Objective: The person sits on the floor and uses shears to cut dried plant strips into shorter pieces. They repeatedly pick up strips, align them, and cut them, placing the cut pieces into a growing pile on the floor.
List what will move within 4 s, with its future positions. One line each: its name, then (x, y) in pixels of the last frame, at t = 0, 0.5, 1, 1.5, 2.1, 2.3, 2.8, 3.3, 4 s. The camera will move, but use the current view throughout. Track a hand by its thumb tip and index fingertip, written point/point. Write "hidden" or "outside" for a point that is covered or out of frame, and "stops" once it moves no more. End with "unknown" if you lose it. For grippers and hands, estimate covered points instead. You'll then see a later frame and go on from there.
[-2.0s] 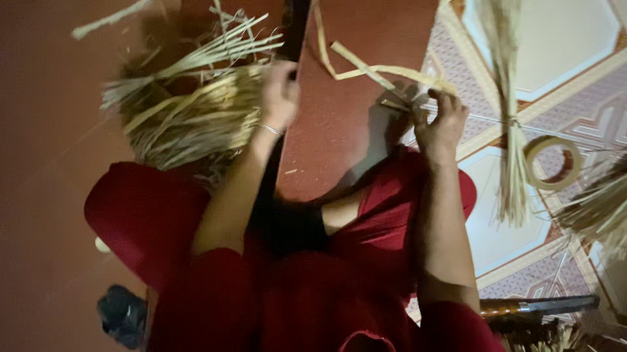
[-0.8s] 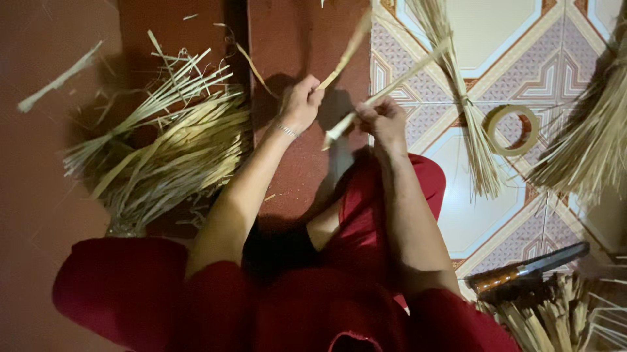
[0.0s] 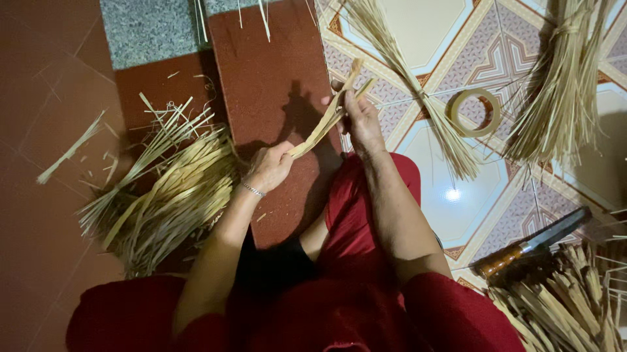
long dried plant strip: (304, 149) (289, 135) (265, 95) (287, 64) (266, 92) stops
short pale plant strip: (338, 115) (334, 112) (312, 94) (321, 71) (288, 96) stops
bunch of golden plant strips: hidden hidden hidden hidden hidden (210, 150) (185, 140) (194, 144) (213, 152)
left hand: (292, 150)/(294, 149) (274, 144)/(274, 148) (237, 99)/(247, 87) (183, 157)/(184, 154) (215, 168)/(212, 156) (209, 161)/(212, 159) (188, 130)/(190, 139) (138, 115)/(157, 119) (210, 149)/(218, 143)
right hand: (350, 89)/(335, 85) (379, 84)/(369, 91) (366, 84)/(364, 88) (382, 67)/(384, 69) (381, 68)/(389, 60) (417, 84)/(422, 83) (437, 209)/(434, 209) (419, 243)/(426, 233) (449, 238)/(446, 223)

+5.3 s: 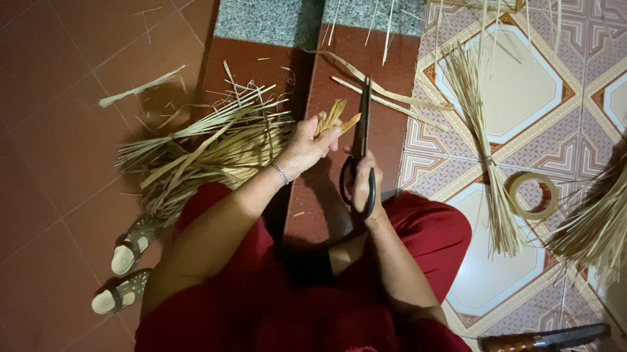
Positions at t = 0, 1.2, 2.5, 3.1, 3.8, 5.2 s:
black metal shears: (361, 149) (353, 153) (351, 154) (343, 155) (363, 152) (345, 166)
bunch of golden plant strips: (328, 122) (330, 128) (326, 124) (301, 103) (263, 82) (235, 107)
left hand: (340, 128)/(339, 126) (338, 125)/(332, 127) (340, 121)/(339, 124) (310, 99)/(308, 105) (253, 44)/(251, 39) unknown
right hand: (368, 158)/(347, 149) (355, 162)/(347, 148) (365, 158)/(337, 159) (336, 164)/(357, 151) (361, 162)/(373, 145) (353, 124)/(344, 115)

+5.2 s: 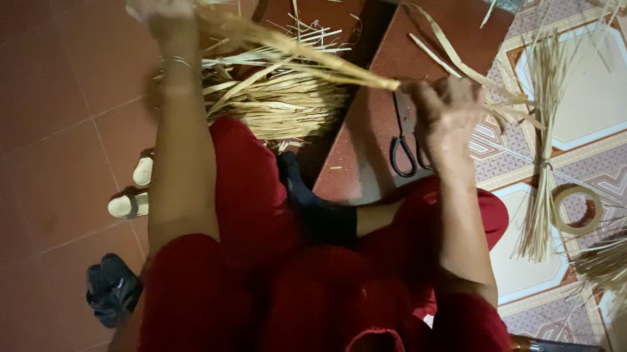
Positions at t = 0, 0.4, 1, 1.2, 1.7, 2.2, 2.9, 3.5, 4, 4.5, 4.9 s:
black metal shears: (406, 129) (406, 129) (408, 141) (399, 139) (398, 140) (419, 146) (401, 124) (403, 127) (396, 124) (394, 136) (381, 131)
bunch of golden plant strips: (294, 51) (300, 53) (391, 79) (391, 75) (357, 52) (336, 39) (349, 74) (327, 51) (329, 67) (315, 48) (324, 73)
right hand: (418, 97)/(409, 85) (378, 114)/(371, 103) (401, 149)/(412, 141) (393, 155)/(406, 141) (388, 156)/(412, 145) (410, 145)/(407, 148) (395, 140)/(397, 117) (408, 137)/(381, 122) (399, 130)/(375, 122) (409, 135)/(366, 128) (404, 128)/(355, 124)

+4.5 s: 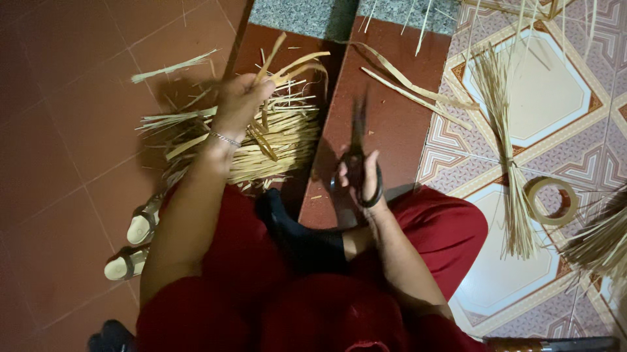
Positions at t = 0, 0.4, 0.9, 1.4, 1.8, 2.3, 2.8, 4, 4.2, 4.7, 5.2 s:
black metal shears: (358, 152) (346, 148) (351, 152) (355, 162) (350, 162) (354, 154) (375, 156) (437, 162) (443, 145) (378, 141) (359, 145)
bunch of golden plant strips: (268, 84) (280, 104) (254, 86) (306, 32) (579, 13) (400, 91) (406, 78) (386, 80) stops
left hand: (272, 84)/(271, 91) (279, 102)/(273, 112) (254, 87)/(254, 91) (247, 48)/(249, 48) outside (301, 61)/(306, 64) (321, 52)/(292, 53) (262, 138)/(267, 128) (268, 143)/(273, 126) (269, 117)/(269, 118) (272, 108)/(277, 103)
right hand: (380, 149)/(341, 146) (375, 143)/(331, 144) (340, 156)/(353, 150) (359, 177)/(362, 152) (358, 169)/(360, 171) (353, 173)/(364, 158) (386, 180)/(386, 148) (440, 169)/(446, 161) (436, 153)/(448, 151) (379, 149)/(379, 148) (356, 153)/(361, 149)

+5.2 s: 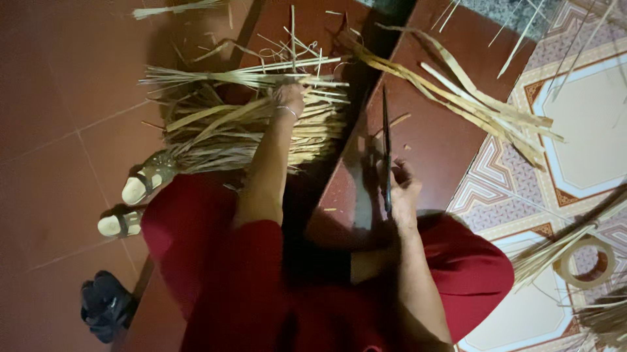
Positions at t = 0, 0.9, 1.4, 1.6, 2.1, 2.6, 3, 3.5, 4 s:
black metal shears: (387, 156) (366, 165) (364, 166) (373, 166) (363, 164) (363, 166) (375, 167) (406, 158) (486, 173)
pair of tan plant strips: hidden (342, 137) (340, 136) (343, 132) (337, 132) (338, 134) (341, 135) (368, 159) (368, 140)
left hand: (298, 95)/(304, 90) (354, 130)/(353, 131) (355, 128)/(353, 129) (354, 128)/(352, 118) (346, 122)/(355, 113) (349, 125)/(349, 122) (351, 128)/(353, 123) (362, 157)/(365, 149) (364, 166)/(365, 176)
right hand: (383, 166)/(388, 160) (377, 185)/(354, 157) (365, 181)/(360, 160) (375, 174)/(362, 166) (366, 180)/(363, 155) (366, 180)/(363, 155) (380, 171)/(366, 166) (373, 171)/(395, 144) (455, 164)/(484, 151)

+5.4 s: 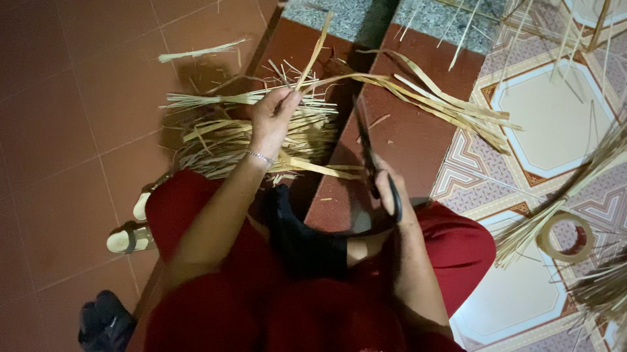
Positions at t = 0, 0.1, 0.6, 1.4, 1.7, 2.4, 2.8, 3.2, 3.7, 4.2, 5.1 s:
black metal shears: (371, 164) (365, 162) (349, 175) (372, 160) (382, 156) (382, 158) (459, 164) (545, 210) (566, 215) (553, 196) (436, 154)
pair of tan plant strips: (279, 152) (282, 157) (282, 172) (277, 168) (270, 168) (264, 165) (308, 143) (535, 107) (550, 68) (435, 80) (448, 92)
left hand: (299, 96)/(300, 97) (303, 105)/(303, 103) (295, 116)/(298, 114) (297, 132)/(301, 125) (287, 138)/(296, 138) (270, 131)/(271, 118) (297, 94)/(295, 104) (486, 17)/(487, 39) (402, 6)/(411, 17) (345, 40)/(347, 45) (283, 119)/(285, 122)
right hand: (382, 168)/(370, 153) (374, 166)/(364, 153) (364, 180)/(345, 190) (395, 166)/(359, 155) (419, 165)/(364, 149) (397, 151)/(372, 169) (488, 173)/(448, 150) (570, 232)/(539, 190) (591, 240)/(562, 196) (585, 216)/(538, 182) (433, 166)/(430, 161)

